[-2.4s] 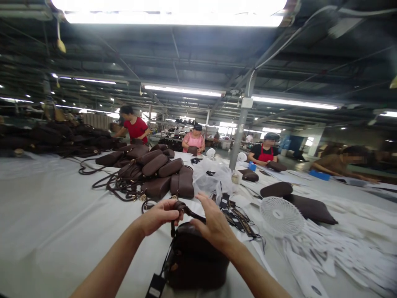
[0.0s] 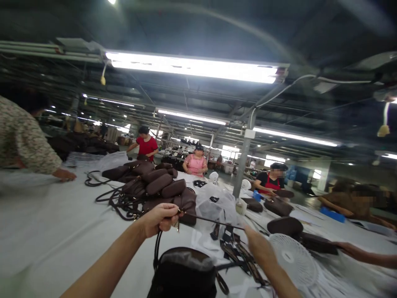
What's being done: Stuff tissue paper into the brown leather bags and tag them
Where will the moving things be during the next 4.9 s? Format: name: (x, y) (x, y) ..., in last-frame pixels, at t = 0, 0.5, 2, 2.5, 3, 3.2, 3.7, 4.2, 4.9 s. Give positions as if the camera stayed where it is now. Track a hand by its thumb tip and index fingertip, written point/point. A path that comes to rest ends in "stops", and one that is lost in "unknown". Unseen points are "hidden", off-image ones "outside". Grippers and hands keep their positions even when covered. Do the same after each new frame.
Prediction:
brown leather bag with strap: (184, 275) (184, 286) (192, 289) (182, 279) (179, 278) (180, 279) (184, 274) (175, 282) (172, 283)
left hand: (183, 211)/(181, 216) (195, 211)/(194, 217) (195, 209)/(196, 220) (187, 202)/(185, 211) (184, 221)/(184, 224) (192, 217)/(190, 222) (186, 206)/(187, 214) (156, 189)/(151, 202) (189, 232)/(192, 220)

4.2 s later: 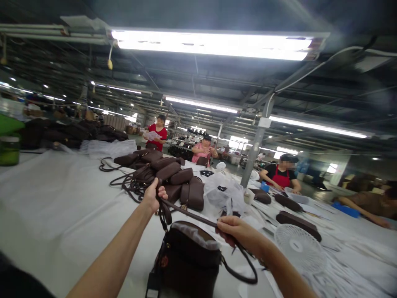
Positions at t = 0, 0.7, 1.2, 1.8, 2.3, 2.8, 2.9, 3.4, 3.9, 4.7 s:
white paper strip: (249, 284) (249, 284) (249, 284) (250, 285) (260, 276) outside outside outside outside (262, 270)
left hand: (166, 176)/(162, 188) (200, 218)/(202, 207) (198, 224)/(196, 221) (193, 214)/(187, 215) (193, 213)/(185, 216) stops
right hand: (213, 224)/(217, 234) (197, 204)/(198, 204) (203, 205)/(202, 206) outside/(248, 292) (258, 283)/(256, 292) outside outside outside outside (267, 278)/(261, 275)

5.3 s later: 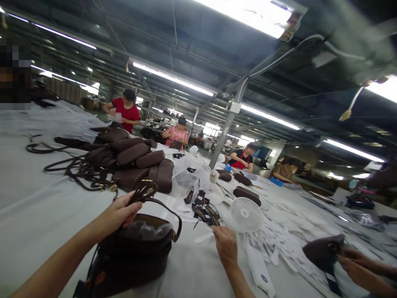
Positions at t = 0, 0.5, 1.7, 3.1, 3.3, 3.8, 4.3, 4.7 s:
brown leather bag with strap: (133, 255) (138, 249) (124, 257) (137, 244) (137, 244) (134, 253) (140, 266) (148, 263)
white paper strip: (215, 231) (219, 272) (150, 246) (149, 217) (148, 214) (148, 213) (149, 204) (153, 206)
right hand: (215, 232)/(211, 231) (221, 244)/(222, 258) (132, 215)/(133, 214) (141, 205)/(143, 207) (140, 208)/(141, 206) (147, 193)/(144, 199) (140, 227)/(143, 211) (150, 204)/(154, 204)

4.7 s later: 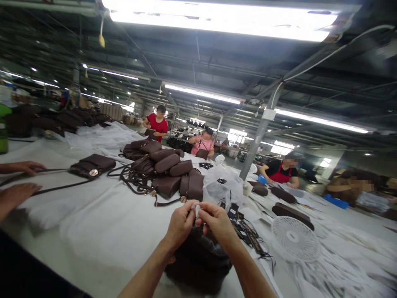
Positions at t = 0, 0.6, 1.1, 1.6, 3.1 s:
brown leather bag with strap: (198, 263) (200, 262) (198, 264) (202, 261) (206, 250)
left hand: (196, 208)/(200, 207) (193, 216)/(197, 212) (194, 212)/(196, 211) (193, 215)/(195, 218) (201, 245)/(202, 247)
right hand: (196, 210)/(197, 211) (196, 210)/(201, 210) (195, 211)/(197, 211) (200, 206)/(202, 211) (211, 216)/(208, 216)

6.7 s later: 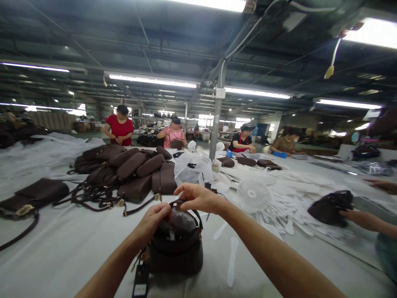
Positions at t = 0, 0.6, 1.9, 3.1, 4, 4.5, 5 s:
brown leather bag with strap: (175, 246) (178, 246) (187, 250) (190, 250) (187, 256) (179, 263) (189, 262)
left hand: (173, 204)/(170, 220) (166, 201)/(161, 212) (193, 239)/(195, 233) (164, 219)/(165, 226) (173, 252)/(179, 234) (176, 259)/(180, 236) (197, 268)/(194, 240)
right hand: (183, 211)/(176, 198) (198, 222)/(198, 224) (205, 234)/(205, 225) (202, 243)/(204, 244) (199, 238)/(196, 225) (187, 234)/(186, 206) (202, 236)/(187, 218)

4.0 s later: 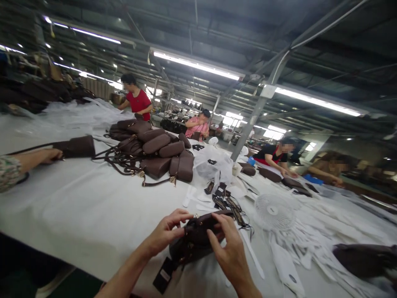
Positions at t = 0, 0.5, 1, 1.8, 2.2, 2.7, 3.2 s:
brown leather bag with strap: (197, 240) (190, 243) (198, 246) (214, 240) stops
left hand: (185, 231)/(193, 218) (189, 238)/(194, 220) (206, 254)/(206, 229) (217, 255)/(221, 237) (228, 258)/(232, 235) (226, 255)/(238, 242) (232, 276)/(238, 248)
right hand: (212, 229)/(211, 216) (202, 221)/(204, 196) (215, 228)/(203, 207) (229, 239)/(228, 241) (232, 228)/(235, 231) (237, 239)/(241, 242) (234, 246)/(235, 249)

